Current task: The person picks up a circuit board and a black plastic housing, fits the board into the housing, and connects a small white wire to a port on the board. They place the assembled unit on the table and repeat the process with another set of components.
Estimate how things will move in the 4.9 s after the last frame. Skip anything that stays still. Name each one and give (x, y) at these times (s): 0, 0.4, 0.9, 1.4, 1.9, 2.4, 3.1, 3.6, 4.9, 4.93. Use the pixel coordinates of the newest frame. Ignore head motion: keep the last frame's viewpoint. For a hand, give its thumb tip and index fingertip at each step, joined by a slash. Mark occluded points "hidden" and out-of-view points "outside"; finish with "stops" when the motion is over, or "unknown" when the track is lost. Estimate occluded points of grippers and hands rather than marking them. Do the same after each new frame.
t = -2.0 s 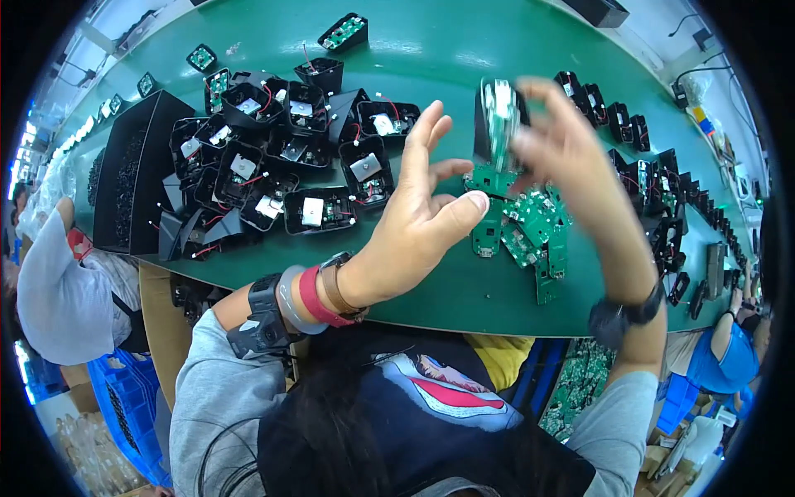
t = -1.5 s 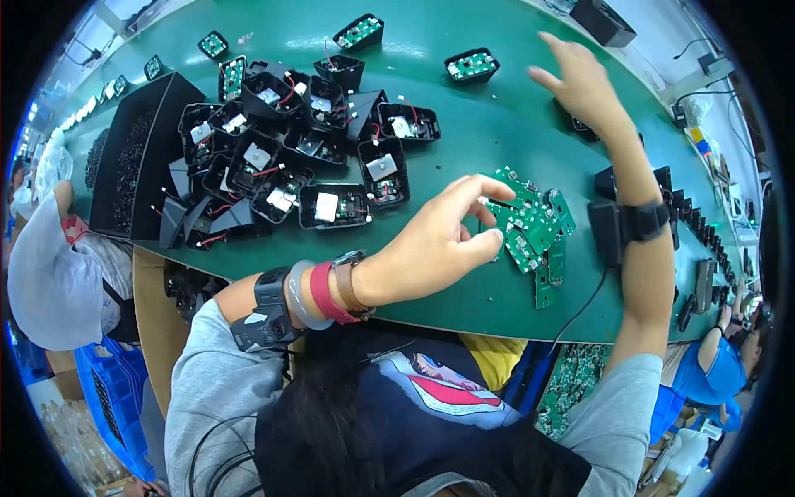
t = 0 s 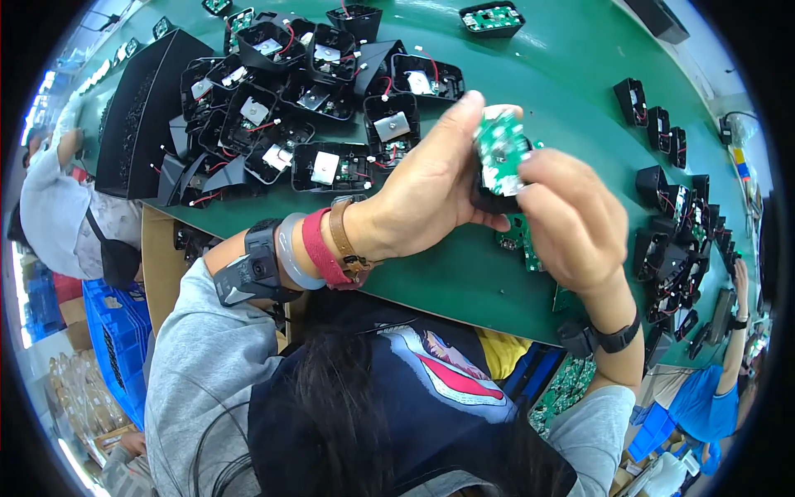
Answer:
black plastic housing: (494, 184) (500, 192) (494, 192) (495, 191) (488, 178) (498, 200) (499, 171) (495, 179) (489, 185) (488, 183)
green circuit board: (501, 152) (494, 153) (506, 168) (510, 168) (497, 145) (506, 175) (504, 181) (504, 188) (499, 184) (498, 182)
left hand: (474, 97)/(525, 122) (475, 107)/(515, 110) (510, 131)/(532, 126) (514, 131)/(529, 119) (508, 128)/(516, 110) (495, 105)/(534, 134) (530, 223)/(531, 142) (525, 246)/(523, 134) (495, 217)/(513, 115) (495, 216)/(509, 112)
right hand: (530, 200)/(538, 187) (528, 206)/(520, 182) (513, 189)/(508, 179) (517, 185)/(507, 173) (529, 170)/(504, 149) (536, 162)/(519, 159) (531, 208)/(521, 191) (524, 181)/(521, 167) (524, 199)/(523, 187) (525, 197)/(523, 186)

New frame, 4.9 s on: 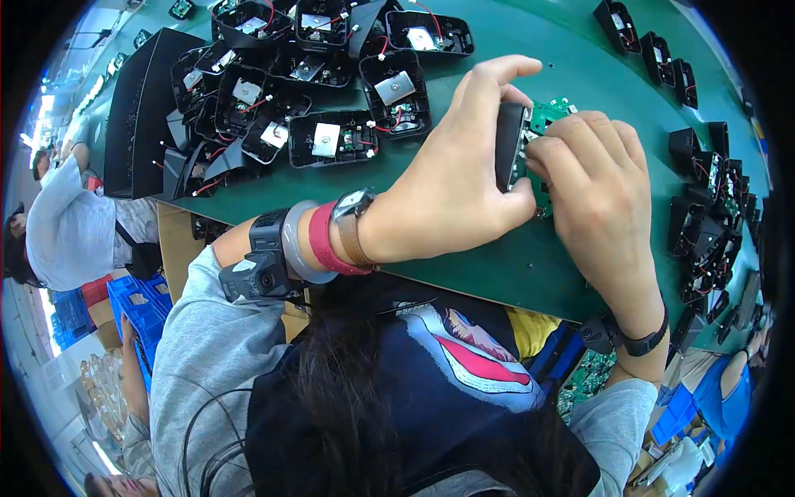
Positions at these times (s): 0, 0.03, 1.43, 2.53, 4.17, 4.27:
black plastic housing: (511, 147) (509, 144) (516, 140) outside stops
green circuit board: (522, 147) (521, 144) (526, 139) outside stops
black plastic housing: (617, 27) (617, 27) (617, 27) outside (500, 124) (497, 127)
green circuit board: hidden hidden hidden hidden (580, 100) (597, 103)
left hand: (519, 183)/(530, 65) (519, 181)/(525, 62) (536, 183)/(559, 78) (548, 191)/(567, 150) (518, 105)/(522, 75) (518, 104)/(524, 79)
right hand: (551, 161)/(548, 147) (551, 160)/(549, 146) (527, 127)/(538, 87) outside (598, 125)/(594, 110) (618, 116)/(606, 107)

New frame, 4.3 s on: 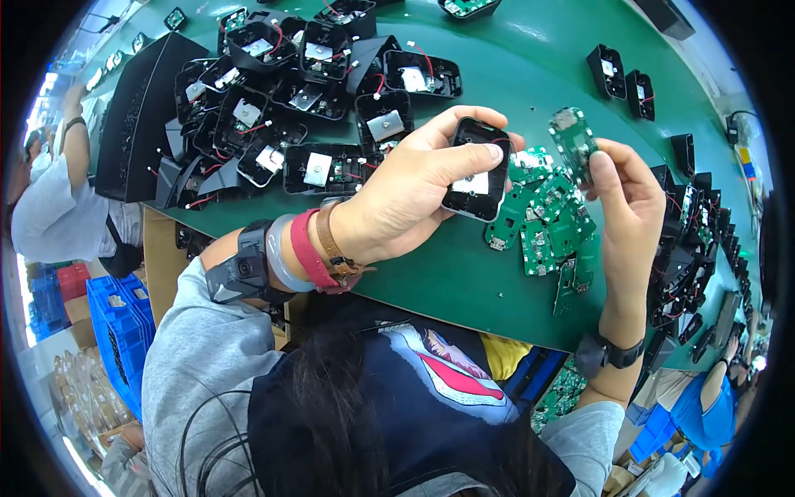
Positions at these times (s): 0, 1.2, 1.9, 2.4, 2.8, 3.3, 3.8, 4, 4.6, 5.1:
black plastic housing: (477, 169) (489, 177) (493, 193) (491, 185) (488, 184) (494, 196) (500, 197) (494, 181) (489, 171) (496, 187)
green circuit board: (574, 145) (506, 171) (508, 189) (507, 183) (506, 183) (510, 187) (523, 191) (519, 179) (524, 186) (512, 185)
left hand: (498, 148)/(506, 123) (517, 214)/(524, 131) (512, 224)/(527, 158) (514, 227)/(526, 150) (507, 224)/(525, 145) (501, 225)/(533, 151) (505, 231)/(547, 157) (514, 221)/(540, 131) (511, 213)/(518, 108) (511, 224)/(536, 128)
right hand: (592, 158)/(582, 149) (516, 195)/(520, 195) (531, 198)/(534, 183) (527, 198)/(527, 184) (526, 202)/(528, 189) (528, 208)/(527, 197) (539, 207)/(539, 175) (555, 190)/(540, 146) (550, 183)/(542, 145) (527, 174)/(539, 147)

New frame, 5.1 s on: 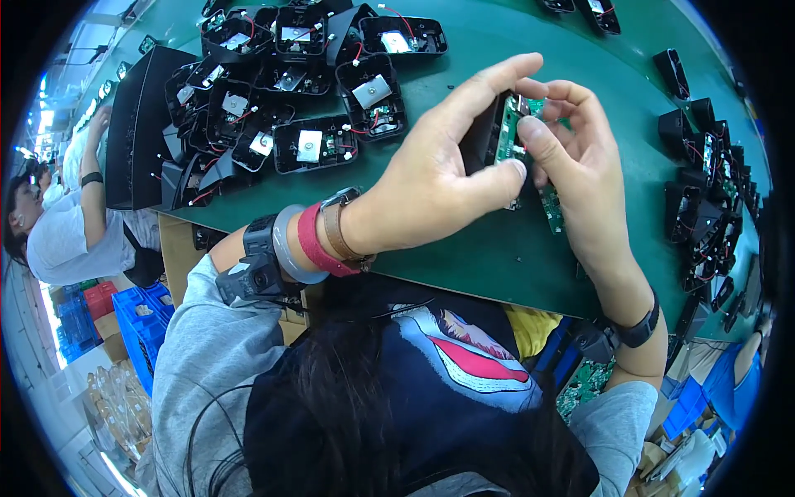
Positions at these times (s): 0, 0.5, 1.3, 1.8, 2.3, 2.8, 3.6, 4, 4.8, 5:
black plastic housing: (493, 137) (500, 152) outside outside stops
green circuit board: (512, 134) (500, 150) outside outside stops
black plastic housing: (556, 5) (556, 5) (556, 5) (556, 5) outside (277, 243) (405, 320) (405, 320) hidden hidden
black plastic housing: (599, 14) (599, 14) (599, 14) (599, 14) (599, 14) (599, 14) (599, 14) (636, 37) (641, 68) (459, 146)
left hand: (516, 175)/(529, 70) (495, 143)/(537, 70) (570, 234)/(637, 196) (584, 264)/(601, 242) (564, 260)/(585, 239) (218, 201)/(323, 161) (412, 327)/(439, 318) (382, 348)/(413, 313) (187, 256)/(181, 243) (249, 147)/(347, 123)
right hand: (527, 121)/(538, 93) (513, 142)/(497, 98) (556, 13)/outside outside outside (370, 367)/(232, 232) (414, 352)/(402, 327) (632, 53)/(650, 24) (634, 109)/(637, 30) (501, 168)/(394, 96)

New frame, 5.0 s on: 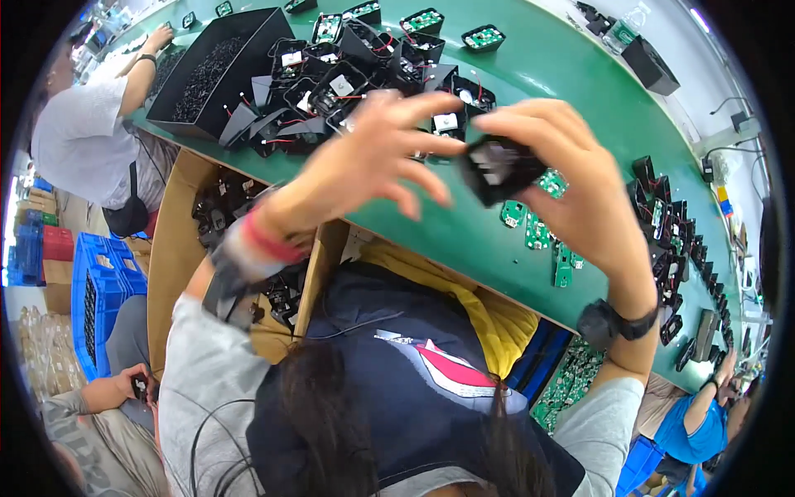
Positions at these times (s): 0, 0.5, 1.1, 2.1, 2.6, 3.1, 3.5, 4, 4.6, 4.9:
black plastic housing: (502, 166) (508, 157) (507, 155) (519, 172) (513, 172) (515, 161) (512, 162) (511, 173) stops
green circuit board: hidden (540, 167) (545, 146) (534, 155) (536, 174) (528, 168) (523, 164) (524, 176) stops
left hand: (401, 112)/(443, 132) (520, 141)/(535, 127) (522, 150)/(532, 138) (538, 190)/(549, 142) (530, 198)/(551, 147) (538, 207)/(543, 141) (525, 195)/(541, 125) (521, 203)/(534, 151) (517, 200)/(533, 146) (507, 195)/(536, 149)
right hand: (526, 180)/(503, 120) (535, 174)/(529, 147) (546, 160)/(553, 145) (547, 184)/(543, 178) (561, 152)/(559, 149) (546, 165)/(553, 150) (532, 164)/(537, 153) (538, 188)/(539, 171) (536, 190)/(541, 179) (536, 189)/(537, 181)

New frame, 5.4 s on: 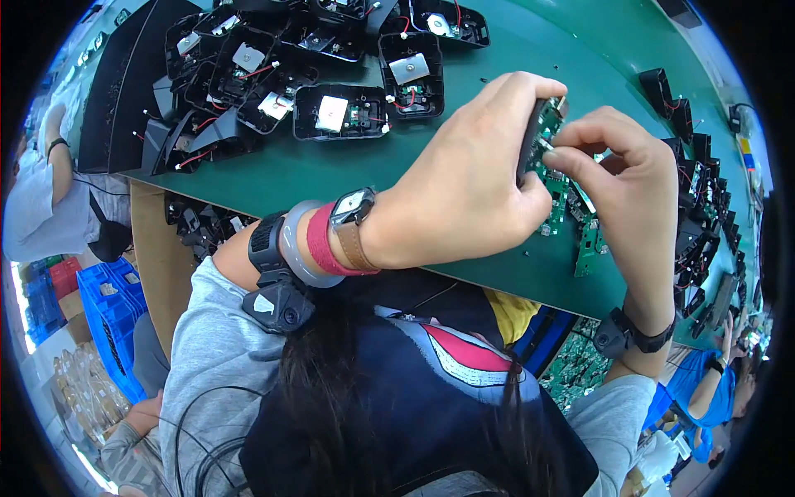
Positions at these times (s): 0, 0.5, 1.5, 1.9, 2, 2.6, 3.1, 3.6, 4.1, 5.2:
black plastic housing: (530, 142) (535, 145) (545, 154) (540, 156) (546, 144) (525, 136) (534, 152) (535, 145) (557, 158) hidden
green circuit board: (545, 134) (549, 139) (556, 150) (551, 151) (553, 153) (561, 157) (551, 164) (539, 143) (577, 163) hidden
left hand: (525, 170)/(552, 99) (520, 172)/(561, 114) (530, 186)/(572, 116) (525, 181)/(565, 116) (526, 182)/(565, 117) (552, 199)/(553, 94) (564, 226)/(569, 102) (543, 159)/(580, 89) (525, 186)/(588, 102) outside
right hand: (564, 159)/(563, 148) (567, 163)/(564, 147) (558, 160)/(567, 152) (561, 166)/(560, 157) (559, 162)/(557, 155) (569, 164)/(584, 132) (570, 144)/(563, 125) (550, 163)/(548, 95) (550, 232)/(562, 145) (583, 235)/(600, 212)

